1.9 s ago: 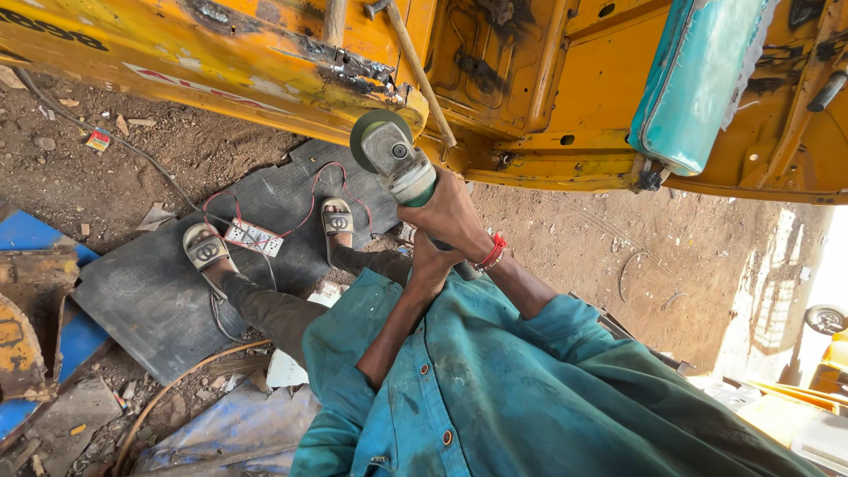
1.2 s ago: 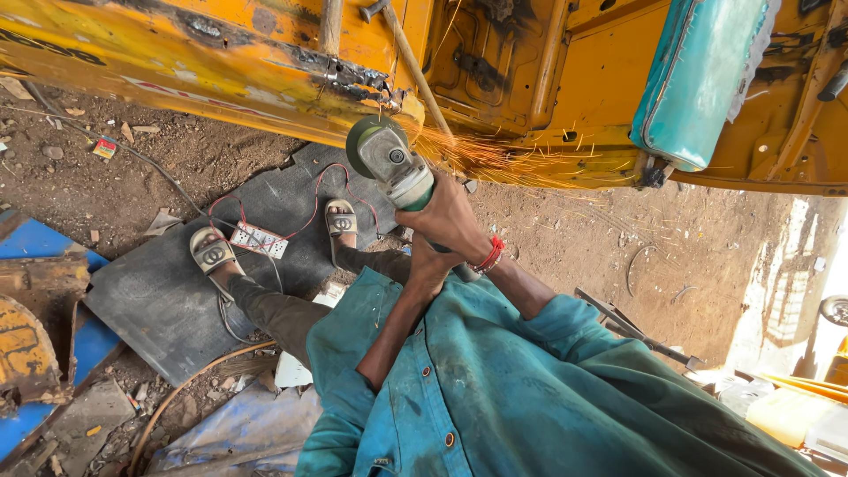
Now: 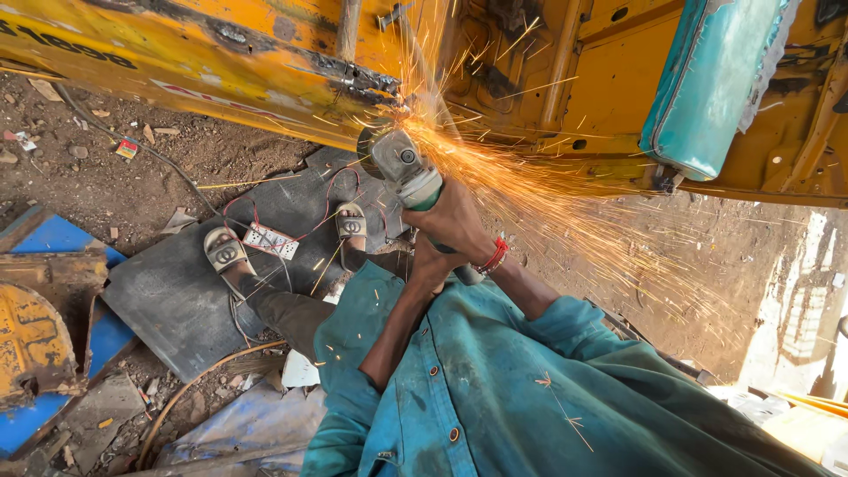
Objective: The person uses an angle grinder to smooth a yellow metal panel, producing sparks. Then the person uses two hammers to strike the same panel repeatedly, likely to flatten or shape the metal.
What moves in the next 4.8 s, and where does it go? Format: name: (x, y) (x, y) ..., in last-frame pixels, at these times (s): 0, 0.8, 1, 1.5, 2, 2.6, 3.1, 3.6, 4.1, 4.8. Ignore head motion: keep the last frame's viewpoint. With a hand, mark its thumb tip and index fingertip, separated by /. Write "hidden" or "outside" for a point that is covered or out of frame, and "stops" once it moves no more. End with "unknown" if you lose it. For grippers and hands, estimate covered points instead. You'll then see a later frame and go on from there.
green angle grinder: (421, 187) (419, 184) (418, 183) (418, 182) (413, 180) (394, 179) (395, 177) (396, 176) (394, 175) (388, 173)
left hand: (473, 257)/(456, 216) (472, 253)/(453, 212) (472, 252)/(456, 216) (470, 251)/(453, 211) (467, 248)/(453, 210) (455, 245)/(441, 208) (452, 246)/(438, 208) (451, 244)/(435, 204) (453, 242)/(434, 202) (450, 239)/(430, 196)
right hand: (406, 214)/(417, 188) (403, 212)/(414, 186) (403, 212)/(414, 186) (402, 209)/(411, 184) (398, 208)/(407, 183) (382, 208)/(394, 184) (381, 206)/(389, 179) (380, 204)/(389, 173) (380, 201)/(390, 180) (377, 200)/(389, 184)

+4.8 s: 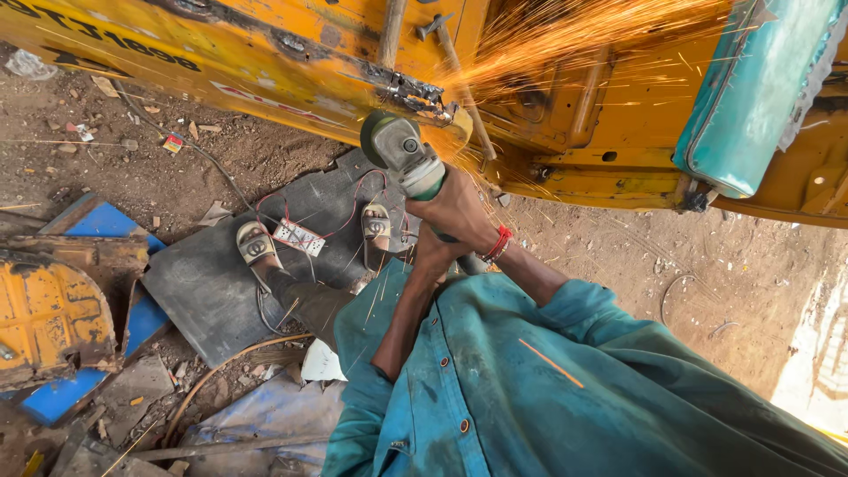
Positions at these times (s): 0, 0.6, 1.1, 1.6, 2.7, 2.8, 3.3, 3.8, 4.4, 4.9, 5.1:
green angle grinder: (423, 178) (434, 186) (439, 187) (429, 195) (461, 225) (458, 232) (485, 188) (546, 201) (438, 137) (437, 102) (436, 107)
left hand: (479, 244)/(461, 201) (486, 255)/(465, 206) (488, 257)/(470, 210) (485, 258)/(459, 215) (400, 343)/(399, 237) (410, 344)/(417, 285) (382, 268)/(395, 165) outside outside outside outside
right hand: (411, 203)/(423, 188) (423, 211)/(435, 187) (430, 211)/(445, 191) (422, 222)/(434, 198) (451, 210)/(456, 193) (444, 219)/(448, 197) (473, 179)/(497, 148) (524, 174)/(541, 159) (410, 119)/(426, 124) (411, 88)/(424, 100) (409, 90)/(421, 107)

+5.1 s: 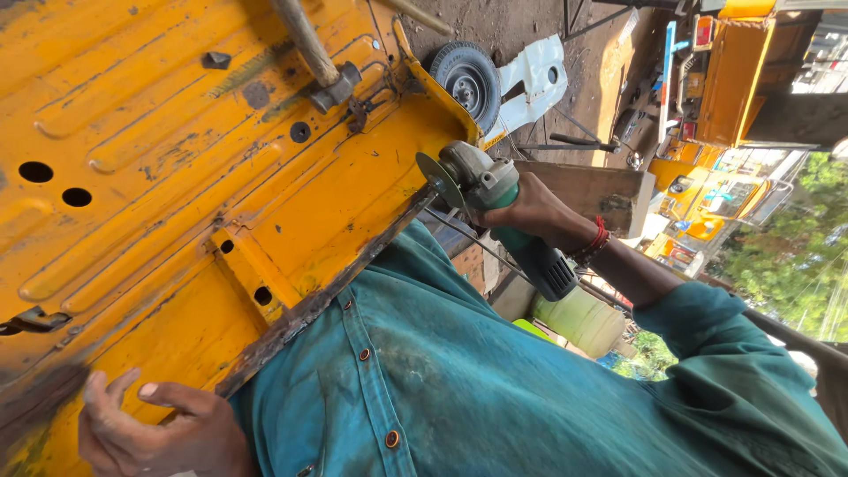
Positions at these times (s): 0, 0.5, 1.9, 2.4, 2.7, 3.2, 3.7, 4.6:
green angle grinder: (504, 216) (496, 203) (514, 290) (504, 279) (516, 256) (533, 239) (516, 227) (429, 296)
left hand: (142, 395)/(104, 382) (142, 392)/(102, 380) (454, 201)/(467, 119) (451, 132)/(488, 71) (481, 291)/(508, 261) (474, 288)/(511, 291) (496, 322)/(489, 236) (408, 412)/(410, 348)
right hand: (480, 220)/(476, 200) (474, 213)/(470, 181) (516, 288)/(507, 274) (503, 276)/(497, 266) (526, 251)/(512, 241) (538, 232)/(516, 226) (524, 224)/(495, 212) (475, 322)/(410, 304)

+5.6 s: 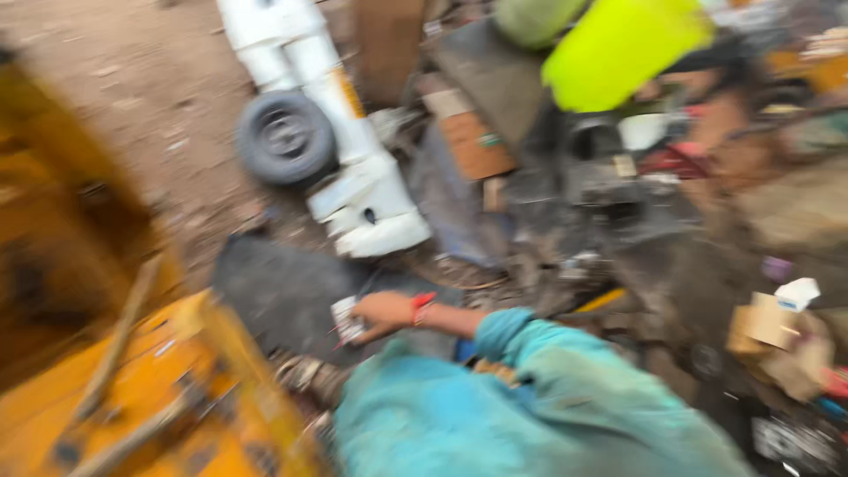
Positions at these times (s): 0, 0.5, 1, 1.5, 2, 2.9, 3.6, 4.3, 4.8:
green angle grinder: (183, 464) outside outside outside outside stops
heavy hammer with thick wooden handle: (139, 437) (139, 437) (139, 437) (139, 437) (139, 437) (174, 353) (86, 317) (234, 185) (289, 213)
small hammer with thin wooden handle: (117, 344) (117, 344) (117, 344) (117, 344) (117, 344) (117, 344) (92, 254) stops
left hand: (274, 404)/(262, 408) outside outside outside outside (173, 375)/(165, 363) (169, 294)/(165, 326) (217, 153)/(222, 179) (264, 219)/(277, 224)
right hand: (359, 344)/(352, 324) (371, 307)/(362, 292) (367, 318)/(360, 305) (353, 295)/(345, 281) (324, 252)/(318, 240) (205, 158)/(197, 160) (179, 217)/(132, 221) (110, 230)/(122, 217) (110, 238)/(113, 219)

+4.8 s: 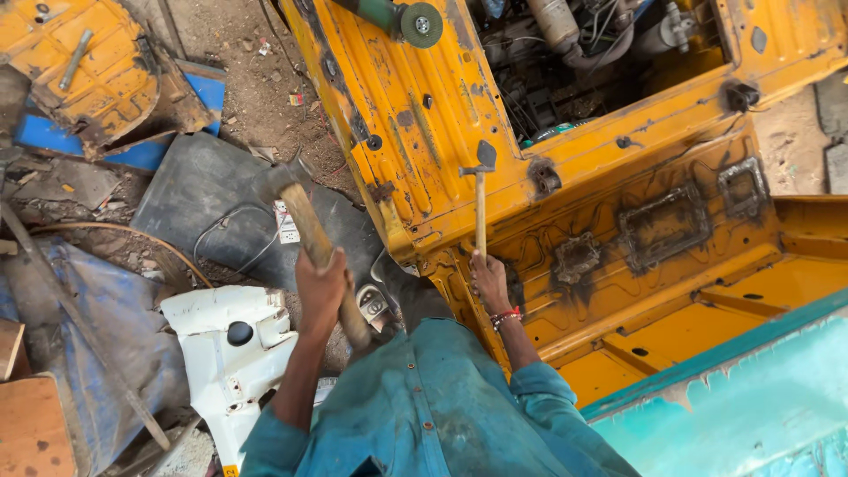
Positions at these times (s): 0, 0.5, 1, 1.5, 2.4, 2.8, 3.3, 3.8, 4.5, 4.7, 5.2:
heavy hammer with thick wooden handle: (319, 252) (309, 235) (309, 237) (343, 245) (338, 228) (337, 227) (335, 222) (333, 219) (338, 207) (341, 220) (340, 220)
small hammer with thin wooden handle: (480, 219) (487, 218) (491, 226) (496, 240) (473, 236) (412, 197) (457, 187) (446, 186) (451, 168) (710, 287) (652, 198)
left hand: (347, 250)/(336, 246) (342, 241)/(328, 236) (340, 244)/(325, 241) (361, 260)/(348, 253) (359, 240)/(333, 222) (358, 239)/(332, 221) (358, 237)/(333, 221) (357, 236)/(328, 219) (363, 229)/(340, 218) (364, 235)/(341, 223) (363, 237)/(342, 223)
right hand: (475, 250)/(473, 267) (486, 256)/(485, 272) (486, 261)/(486, 277) (479, 256)/(478, 274) (483, 256)/(479, 273) (444, 249)/(447, 240) (462, 238)/(462, 241) (465, 239)/(462, 238) (457, 246)/(460, 246) (503, 257)/(488, 251) (531, 252)/(514, 248)

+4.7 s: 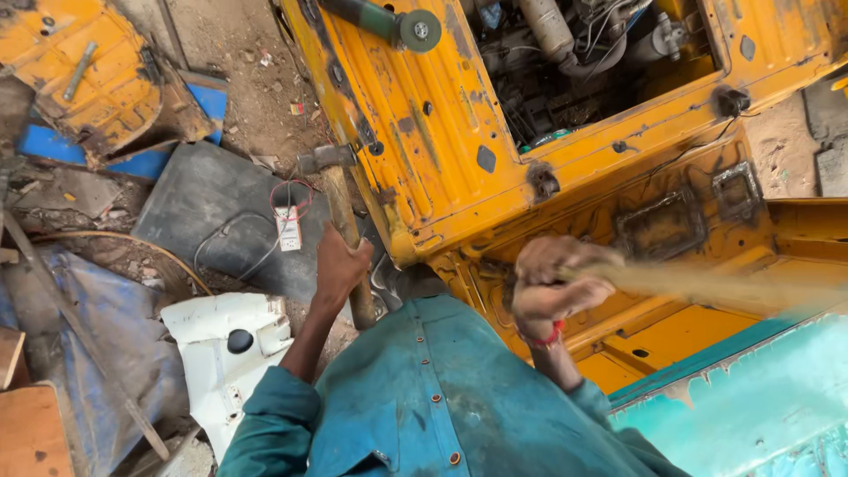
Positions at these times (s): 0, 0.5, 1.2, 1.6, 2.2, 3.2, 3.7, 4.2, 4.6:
heavy hammer with thick wooden handle: (344, 225) (343, 226) (307, 237) (329, 226) (322, 226) (342, 216) (356, 250) (359, 268) (364, 276)
small hammer with thin wooden handle: (709, 282) (648, 198) (477, 197) (510, 199) (497, 217) (424, 207) (458, 225) (439, 243) (391, 226)
left hand: (367, 240)/(344, 229) (365, 242)/(345, 229) (328, 243)/(308, 236) (347, 236)/(334, 229) (326, 211)/(333, 224) (359, 217)/(351, 213) (369, 252)/(358, 250) (375, 275)/(368, 275) (380, 277)/(375, 277)
right hand: (505, 259)/(490, 254) (533, 255)/(516, 251) (475, 255)/(470, 274) (500, 251)/(488, 268) (492, 268)/(504, 240) (448, 251)/(443, 226) (465, 268)/(463, 243) (454, 296)/(452, 264) (449, 276)/(429, 256)

